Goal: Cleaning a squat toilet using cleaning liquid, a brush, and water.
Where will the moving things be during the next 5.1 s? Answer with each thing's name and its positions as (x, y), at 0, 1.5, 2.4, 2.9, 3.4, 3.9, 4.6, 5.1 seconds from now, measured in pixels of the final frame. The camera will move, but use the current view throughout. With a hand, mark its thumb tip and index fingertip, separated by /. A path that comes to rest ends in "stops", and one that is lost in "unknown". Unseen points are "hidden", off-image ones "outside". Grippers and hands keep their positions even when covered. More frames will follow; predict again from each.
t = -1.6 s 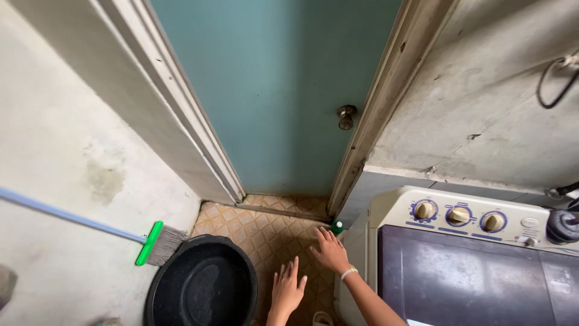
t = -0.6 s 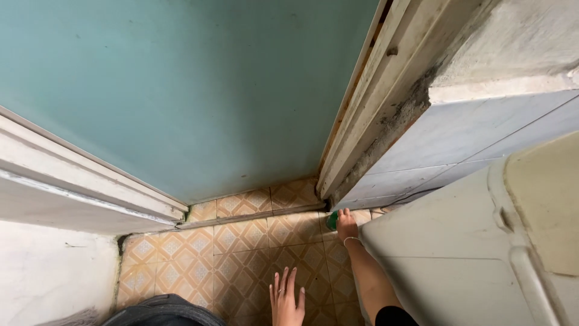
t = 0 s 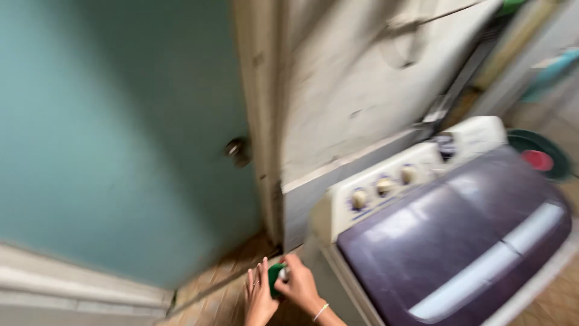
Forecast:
green cleaner bottle with white cap: (277, 280) outside outside outside (551, 45) (506, 24) (479, 7) outside
left hand: (276, 297)/(264, 257) outside outside outside (557, 41)/(537, 33) (510, 20)/(494, 13) (483, 4)/outside outside
right hand: (278, 278)/(282, 262) outside outside outside (571, 5)/(565, 3) outside outside outside

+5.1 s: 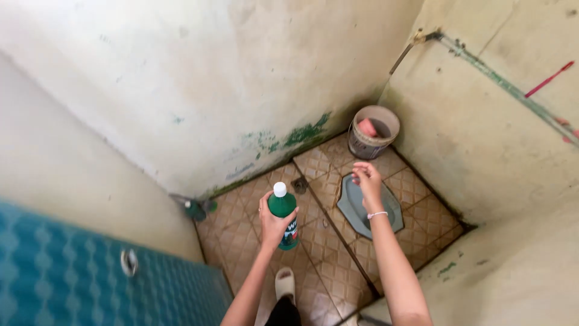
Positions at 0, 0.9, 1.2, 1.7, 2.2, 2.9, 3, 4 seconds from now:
green cleaner bottle with white cap: (284, 216) (335, 123) (350, 107) (342, 99) (335, 107) (336, 154) stops
left hand: (297, 209)/(273, 191) (345, 121)/(336, 104) (360, 106)/(351, 92) (351, 102)/(346, 87) (342, 111)/(339, 98) (340, 157)/(338, 146) stops
right hand: (356, 168)/(355, 165) (409, 137)/(411, 133) (407, 124)/(408, 120) (389, 107)/(391, 103) (389, 104)/(390, 102) (363, 136)/(367, 128) (362, 137)/(366, 128) (363, 140)/(364, 135)

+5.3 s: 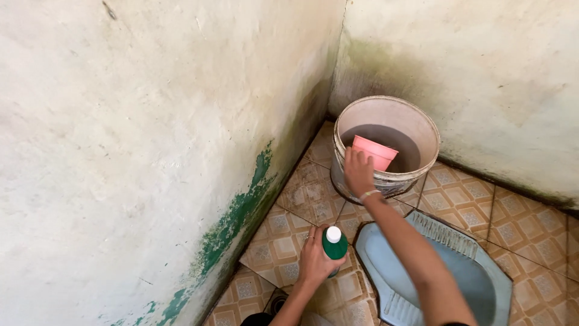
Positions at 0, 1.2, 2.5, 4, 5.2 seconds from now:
green cleaner bottle with white cap: (334, 250) (340, 243) (339, 249) (344, 243) (343, 239)
white plastic bucket: (385, 149) (409, 160) (414, 159) (425, 157) (425, 157)
pink water dipper: (374, 153) (374, 153) (374, 153) (374, 153) (408, 147)
left hand: (346, 254)/(327, 225) (350, 249)/(332, 221) (353, 252)/(334, 224) (355, 245)/(341, 219) (353, 243)/(337, 217)
right hand: (350, 164)/(350, 146) (420, 199)/(423, 184) (396, 179)/(393, 170) (474, 184)/(478, 179) (406, 150)/(410, 154)

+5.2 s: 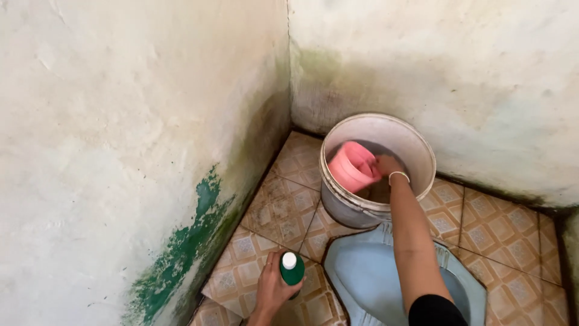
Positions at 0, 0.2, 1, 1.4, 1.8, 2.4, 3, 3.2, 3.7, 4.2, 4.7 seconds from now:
green cleaner bottle with white cap: (291, 273) (298, 274) (303, 276) (308, 275) (315, 283) (311, 288) (314, 282) (314, 282) (313, 277) (308, 277) (308, 279)
pink water dipper: (354, 167) (350, 159) (356, 171) (386, 147) (516, 214) (543, 275) (491, 202) (475, 175) (390, 141) (350, 172) (364, 138)
left hand: (303, 276)/(285, 249) (310, 279)/(291, 247) (315, 281)/(295, 250) (321, 279)/(302, 250) (328, 286)/(312, 254) (324, 291)/(306, 258) (327, 288)/(308, 254) (327, 286)/(309, 254) (325, 284)/(307, 251) (320, 285)/(299, 251) (319, 287)/(299, 252)
right hand: (368, 161)/(373, 165) (369, 147)/(380, 152) (363, 177)/(369, 181) (404, 161)/(402, 165) (535, 232)/(523, 231) (512, 262)/(520, 266) (459, 223)/(467, 219) (450, 210)/(461, 202) (407, 177)/(404, 169) (357, 186)/(361, 185) (368, 145)/(366, 144)

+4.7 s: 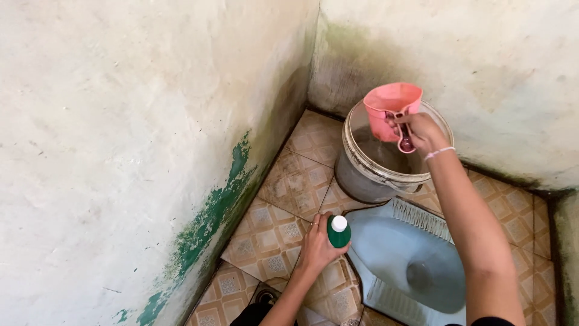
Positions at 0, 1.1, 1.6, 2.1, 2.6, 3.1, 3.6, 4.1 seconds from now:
green cleaner bottle with white cap: (338, 236) (340, 237) (340, 236) (337, 235) (360, 228) (504, 250) (561, 293) (554, 295)
pink water dipper: (392, 110) (397, 75) (379, 71) (391, 138) (384, 146) stops
left hand: (349, 243)/(329, 213) (350, 245)/(331, 214) (350, 245)/(332, 213) (348, 243)/(329, 213) (376, 232)/(348, 199) (487, 235)/(475, 201) (372, 171)/(371, 157) (404, 183)/(405, 162)
right hand: (395, 118)/(391, 117) (381, 109)/(389, 102) (370, 114)/(374, 102) (402, 151)/(406, 152) (389, 244)/(376, 199) (493, 255)/(523, 235) (546, 284)/outside (463, 223)/(478, 211)

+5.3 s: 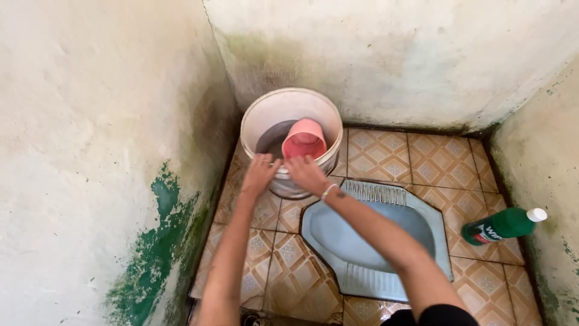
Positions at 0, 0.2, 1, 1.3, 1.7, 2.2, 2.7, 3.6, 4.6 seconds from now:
white plastic bucket: (291, 141) (281, 141) (265, 144) (264, 145) (258, 156) (245, 183) (235, 197) (237, 210) (215, 254)
left hand: (270, 171)/(278, 158) (249, 169)/(255, 154) (296, 164)/(295, 146) (295, 164)/(294, 150) (271, 187)/(275, 169) (209, 229)/(219, 204) (250, 241)/(239, 207) (259, 243)/(262, 227) (210, 325)/(210, 288)
right hand: (295, 171)/(288, 159) (268, 172)/(262, 157) (315, 162)/(302, 138) (311, 145)/(309, 141) (293, 169)/(292, 168) (225, 229)/(224, 223) (275, 199)/(271, 191) (284, 228)/(276, 221) outside/(220, 297)

